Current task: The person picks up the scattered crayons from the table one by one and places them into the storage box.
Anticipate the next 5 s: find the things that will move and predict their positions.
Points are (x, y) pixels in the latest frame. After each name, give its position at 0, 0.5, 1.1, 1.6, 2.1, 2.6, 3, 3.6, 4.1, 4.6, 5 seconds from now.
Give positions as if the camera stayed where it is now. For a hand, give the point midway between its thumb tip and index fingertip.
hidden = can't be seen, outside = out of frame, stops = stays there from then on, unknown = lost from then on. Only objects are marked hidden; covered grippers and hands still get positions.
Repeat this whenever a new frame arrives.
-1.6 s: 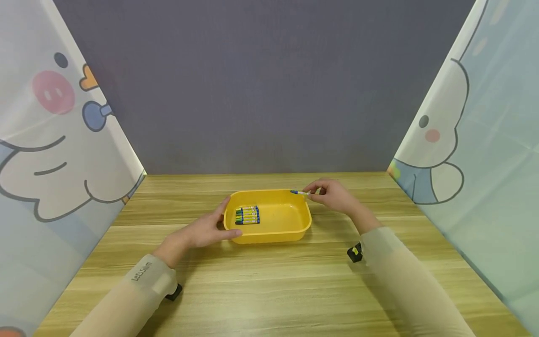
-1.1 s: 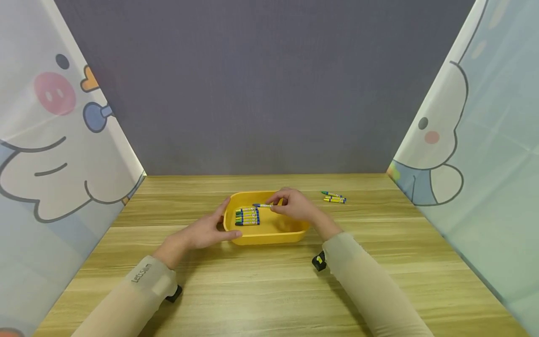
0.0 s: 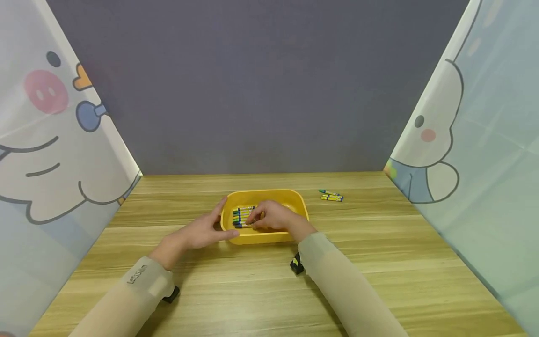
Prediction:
yellow crayon: (331, 198) (331, 198) (331, 198) (331, 198) (331, 200) (331, 205) (313, 192) (268, 198) (257, 206) (266, 209) (266, 210)
right hand: (247, 229) (246, 229) (265, 204) (333, 196) (338, 203) (337, 207) (318, 196) (272, 201) (260, 208) (266, 211) (267, 211)

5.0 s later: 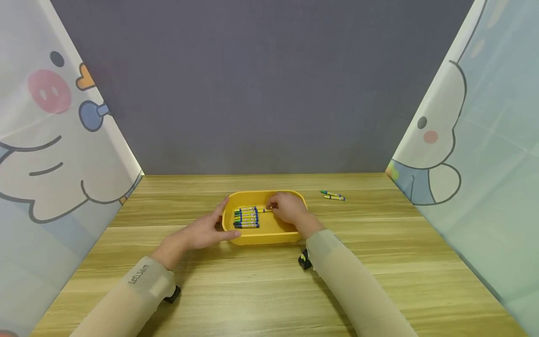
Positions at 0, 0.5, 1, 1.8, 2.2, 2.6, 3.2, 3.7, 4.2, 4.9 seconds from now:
pale yellow crayon: (334, 198) (334, 198) (334, 198) (333, 197) (333, 196) (332, 198) (317, 189) (283, 194) (264, 202) (268, 212)
right hand: (269, 212) (267, 211) (266, 201) (343, 199) (342, 201) (341, 202) (325, 193) (289, 198) (270, 204) (272, 214)

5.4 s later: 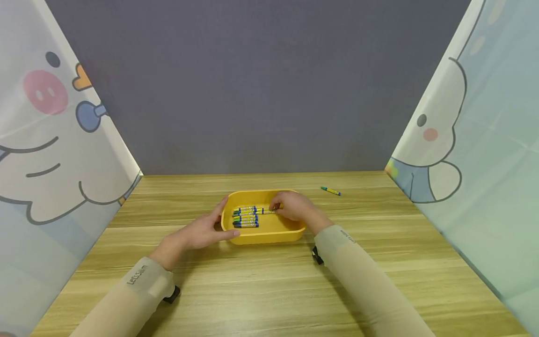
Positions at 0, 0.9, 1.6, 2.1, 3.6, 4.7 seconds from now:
green crayon: (331, 191) (331, 191) (331, 191) (330, 189) (275, 201) (268, 213)
right hand: (272, 215) (268, 209) (324, 181) (336, 192) (280, 204) (270, 216)

